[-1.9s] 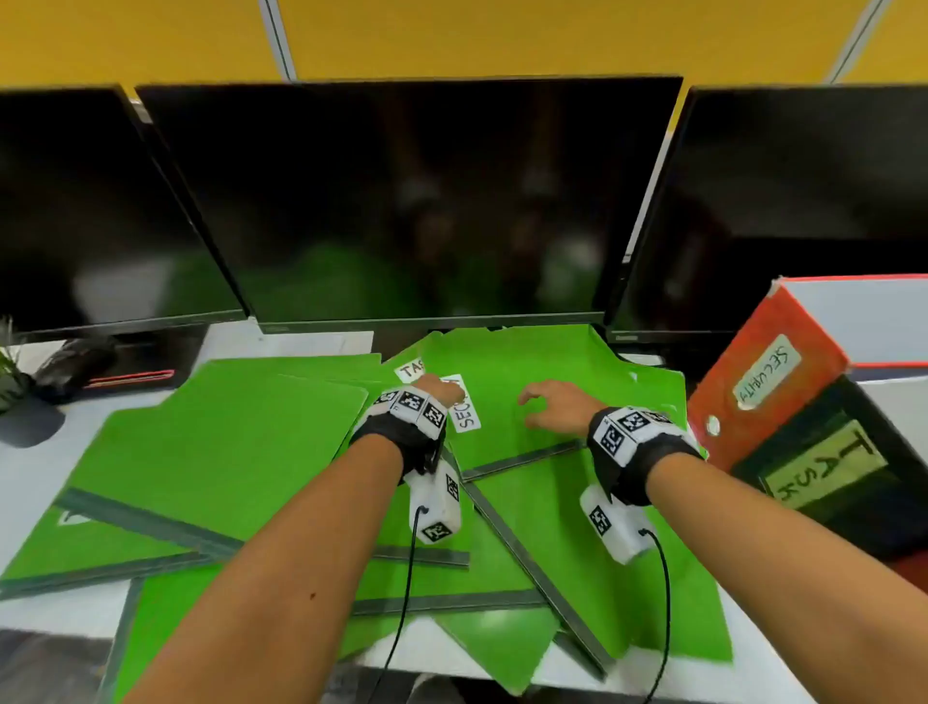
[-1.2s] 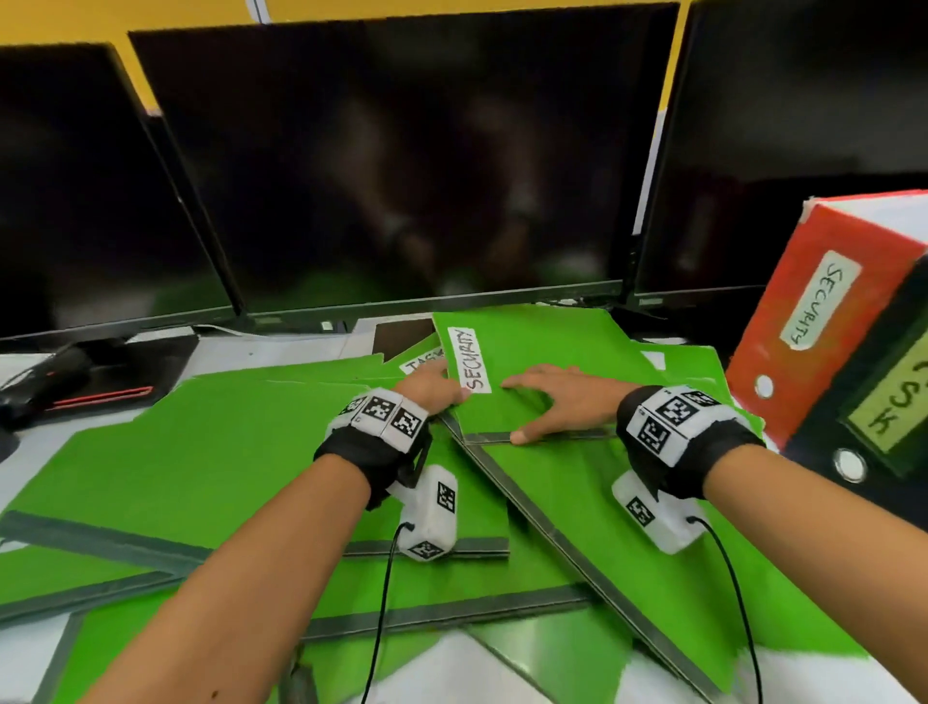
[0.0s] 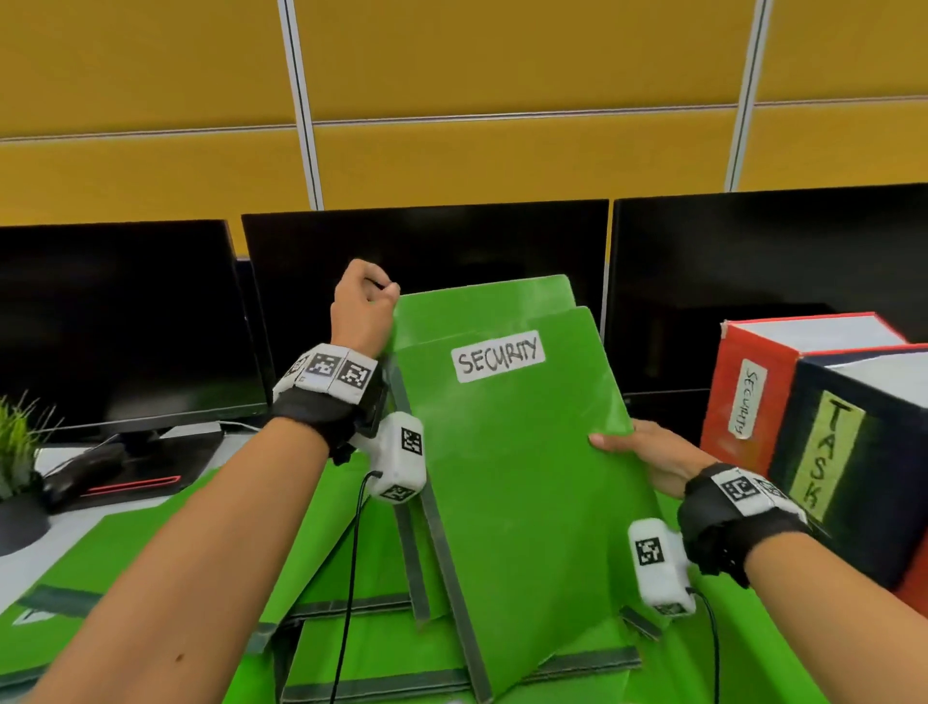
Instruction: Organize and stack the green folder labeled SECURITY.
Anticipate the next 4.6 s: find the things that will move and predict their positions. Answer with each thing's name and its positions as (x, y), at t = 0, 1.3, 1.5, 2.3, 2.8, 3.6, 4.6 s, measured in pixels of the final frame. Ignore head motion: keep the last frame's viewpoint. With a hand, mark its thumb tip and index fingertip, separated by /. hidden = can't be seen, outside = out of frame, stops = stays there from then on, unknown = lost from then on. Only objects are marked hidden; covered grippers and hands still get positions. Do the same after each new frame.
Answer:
green SECURITY folder: (529, 486) (504, 585) (504, 585) hidden hidden hidden hidden
green TASK folder: (486, 312) (504, 401) (504, 487) (511, 478) (539, 393) (530, 375) (609, 360)
green SECURITY folder: (370, 544) (370, 544) (370, 544) (370, 544) (370, 544) (361, 486) (490, 356)
left hand: (397, 288)/(393, 285) (391, 364)/(425, 348) (431, 431)/(444, 439) (422, 471)/(425, 460) (469, 400)/(434, 365) (463, 468)/(461, 463) (372, 253)/(379, 258)
right hand: (592, 447)/(581, 439) (613, 401)/(589, 426) (588, 479)/(579, 468) (581, 483)/(598, 464) (605, 376)/(613, 355) (592, 369)/(594, 357) (598, 355)/(592, 355)

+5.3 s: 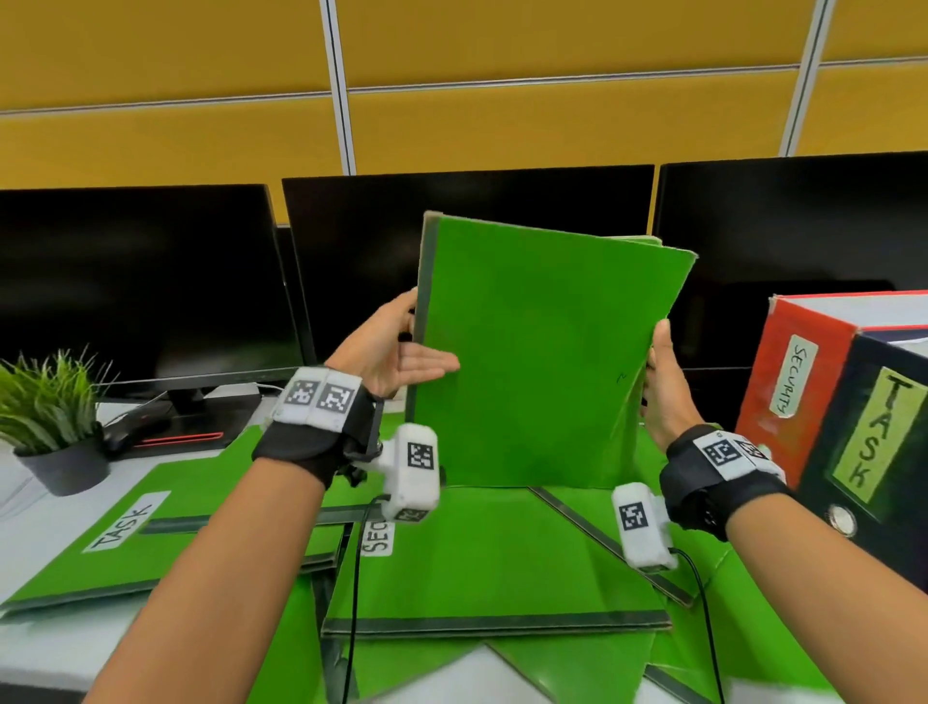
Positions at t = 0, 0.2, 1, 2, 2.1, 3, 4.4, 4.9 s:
green TASK folder: (572, 435) (553, 461) (589, 390) hidden hidden hidden hidden hidden
green SECURITY folder: (539, 356) (549, 301) (483, 273) (557, 370) (568, 367) (671, 330) (558, 386) (552, 377)
left hand: (419, 284)/(433, 322) (415, 244)/(421, 263) (385, 217)/(353, 154) (485, 366)/(441, 333) (492, 376)/(451, 343) (532, 438)/(535, 451) (429, 511)/(404, 459) (389, 507)/(389, 491)
right hand: (664, 317)/(625, 332) (641, 336)/(622, 334) (661, 363)/(651, 361) (624, 339)/(643, 328) (634, 356)/(644, 333) (744, 337)/(759, 317) (640, 364)/(635, 344) (628, 363)/(631, 346)

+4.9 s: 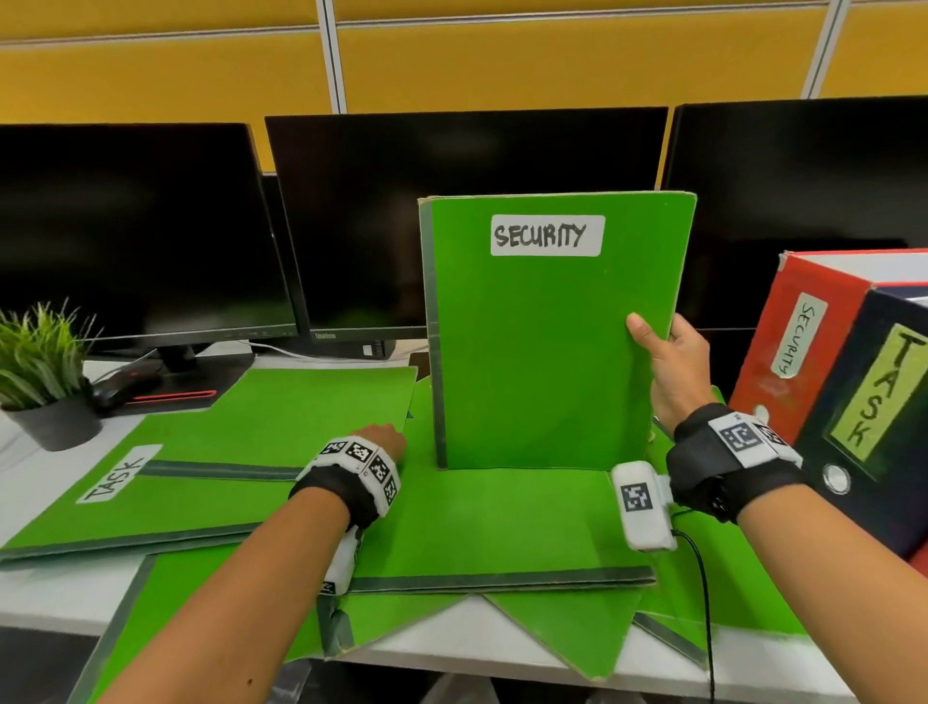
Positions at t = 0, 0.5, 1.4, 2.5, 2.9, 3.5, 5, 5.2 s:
green SECURITY folder: (551, 331) (552, 333) (556, 334) (511, 338) (515, 329) (366, 339) (483, 352) (492, 341)
plain green folder: (290, 421) (287, 414) (394, 397) hidden hidden hidden hidden hidden
green TASK folder: (167, 501) (167, 501) (167, 501) (167, 501) (167, 501) (148, 477) hidden hidden
left hand: (384, 463)/(383, 449) (376, 433)/(382, 410) (409, 308)/(423, 307) (418, 291)/(409, 311) (341, 462)/(321, 468) (193, 489)/(185, 519) (393, 399)/(365, 397) (368, 483)/(333, 469)
right hand: (629, 319)/(634, 303) (634, 318)/(639, 300) (651, 315)/(637, 297) (589, 301)/(592, 287) (585, 307)/(598, 289) (460, 305)/(465, 281) (561, 341)/(564, 323) (571, 327)/(577, 312)

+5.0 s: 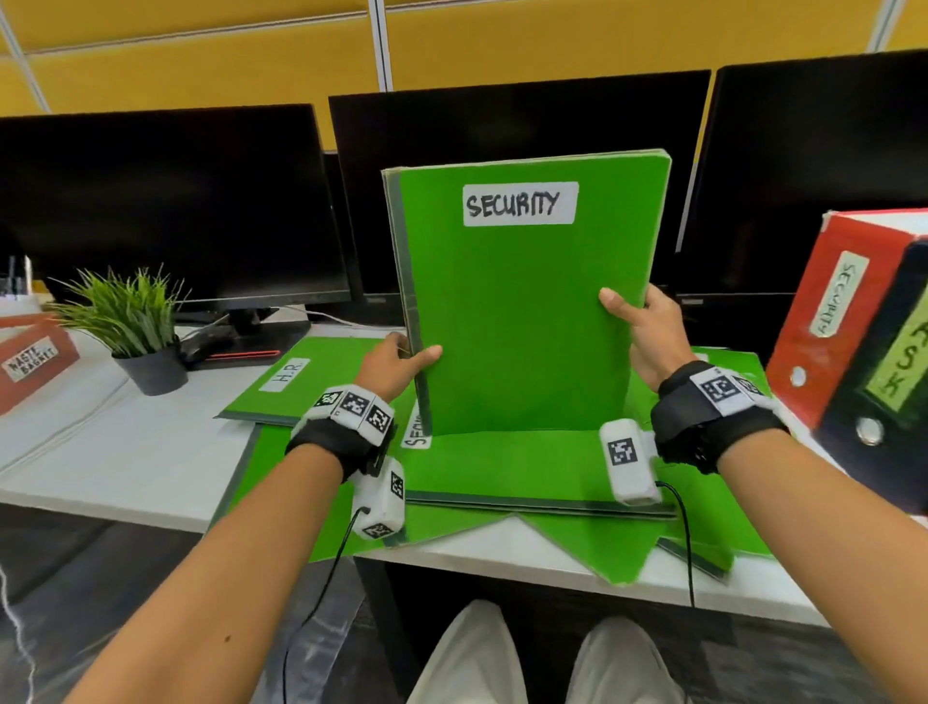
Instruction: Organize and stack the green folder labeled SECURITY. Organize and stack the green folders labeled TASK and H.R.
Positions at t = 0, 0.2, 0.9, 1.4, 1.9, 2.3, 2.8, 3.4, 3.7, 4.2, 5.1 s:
green SECURITY folder: (525, 298) (532, 289) (579, 276) (610, 298) (627, 326) (643, 328) (699, 438) (697, 474) (694, 454) stops
green SECURITY folder: (522, 467) (522, 466) (423, 292) (525, 212) (647, 150) hidden hidden hidden hidden hidden hidden
green H.R. folder: (334, 380) (334, 380) (334, 380) (334, 380) (334, 380) (334, 380) (334, 380) (334, 380) (334, 380) (330, 369) (325, 333)
left hand: (441, 347)/(415, 348) (417, 423)/(386, 413) (425, 234)/(442, 238) (486, 141)/(484, 188) (565, 286)/(482, 257) (559, 304)/(532, 308) (621, 386)/(588, 395) (536, 372)/(517, 385) (380, 378)/(341, 378) (292, 400)/(258, 418) (275, 347)/(275, 357)
right hand: (597, 293)/(600, 279) (607, 279)/(613, 269) (668, 241)/(660, 226) (695, 267)/(708, 251) (711, 293)/(740, 284) (743, 332)/(770, 338) (801, 405)/(821, 406) (639, 365)/(662, 365) (466, 379)/(472, 375) (408, 408)/(408, 410) (472, 317)/(484, 318)

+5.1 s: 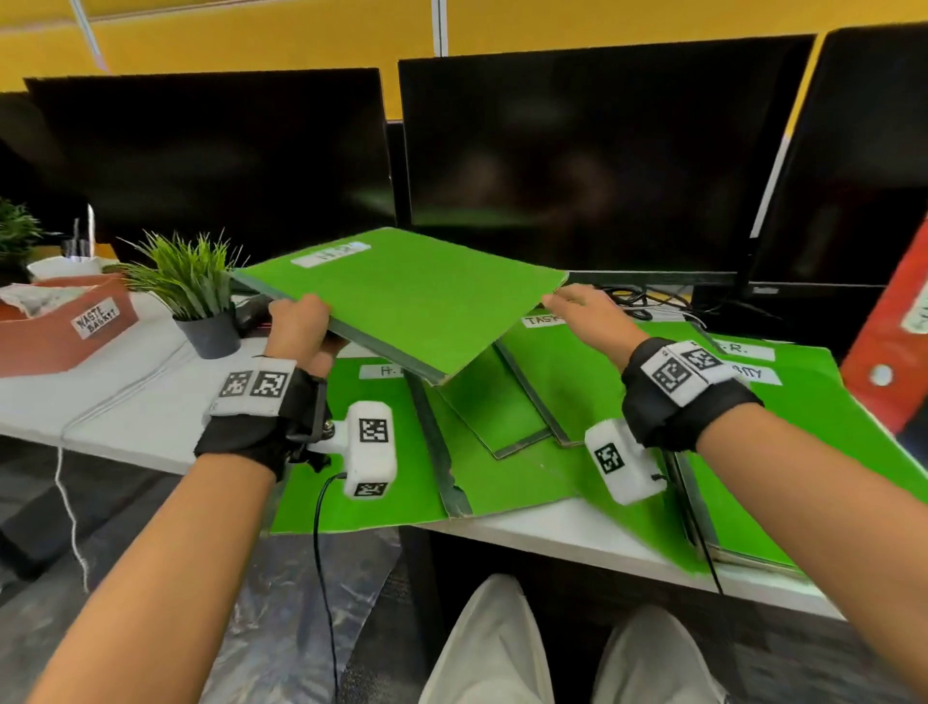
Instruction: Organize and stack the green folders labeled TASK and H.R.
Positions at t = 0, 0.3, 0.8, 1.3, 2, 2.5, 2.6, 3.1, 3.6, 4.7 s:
green H.R. folder: (406, 298) (569, 330) (798, 451) (818, 442) (818, 442) (818, 442) (818, 442) (818, 442) hidden hidden
green TASK folder: (566, 370) (566, 370) (566, 370) (566, 370) (579, 347) (558, 308) (553, 287) (665, 275) (812, 446) (780, 434)
green H.R. folder: (493, 406) (493, 406) (493, 406) (493, 406) (493, 406) (493, 406) (493, 406) (493, 406) (493, 406) (526, 369)
left hand: (341, 313)/(340, 324) (468, 313)/(461, 300) (666, 415)/(653, 417) (661, 387)/(628, 375) (553, 371)/(553, 375) (544, 280)/(552, 300) (537, 250)/(530, 279) (668, 275)/(668, 273) (711, 427)/(694, 415) (480, 405)/(473, 374)
right hand: (539, 293)/(547, 296) (705, 305)/(739, 291) outside (816, 447)/(868, 469) (570, 407)/(584, 377) (604, 329)/(581, 307) (615, 294)/(595, 269) (772, 352)/(701, 289) (779, 449)/(766, 421) (535, 431)/(519, 402)

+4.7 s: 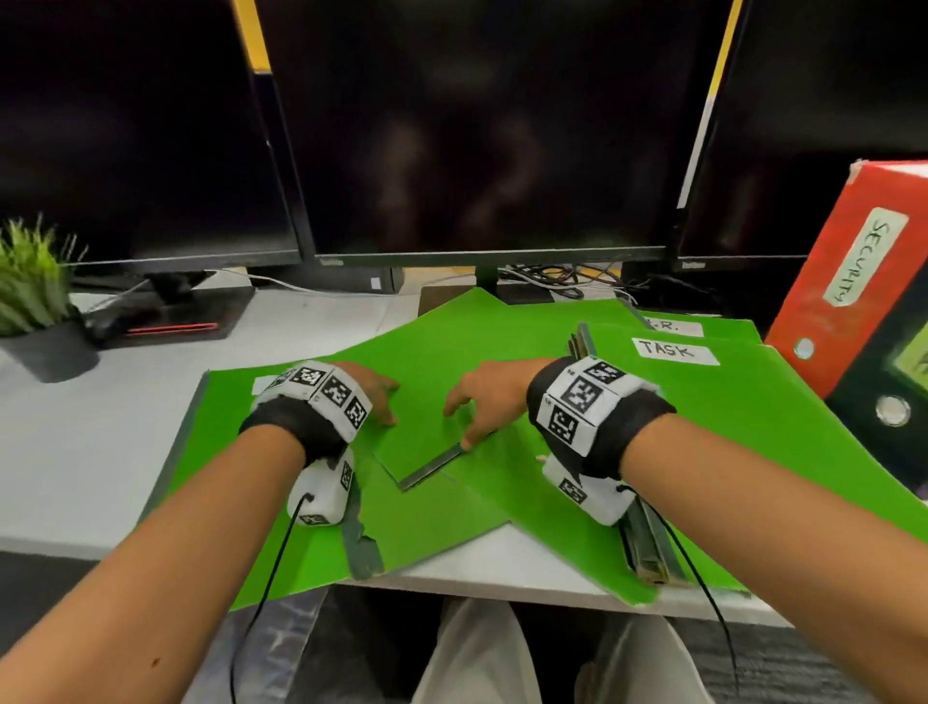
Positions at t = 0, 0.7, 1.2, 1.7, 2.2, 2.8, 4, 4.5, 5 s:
green H.R. folder: (442, 377) (423, 343) (402, 209) (611, 111) (735, 279) (745, 460) (675, 438) stops
green SECURITY folder: (428, 515) (428, 515) (428, 515) (428, 515) (428, 515) (428, 515) (428, 515) (393, 435) (288, 465)
green H.R. folder: (254, 479) (254, 479) (254, 479) (254, 479) (254, 479) (254, 479) (254, 479) (246, 483) (261, 544)
left hand: (396, 417)/(390, 378) (398, 360)/(385, 372) (330, 146)/(333, 160) (433, 175)/(455, 188) (575, 288)/(583, 295) (630, 414)/(607, 422) (314, 387)/(300, 387) (231, 429)/(216, 424) (224, 420)/(240, 430)
right hand: (459, 446)/(442, 410) (399, 371)/(379, 370) (491, 195)/(501, 188) (642, 235)/(651, 271) (879, 278)/(852, 266) (775, 415)/(793, 418) (368, 435)/(368, 421) (325, 471)/(331, 463) (267, 449)/(274, 442)

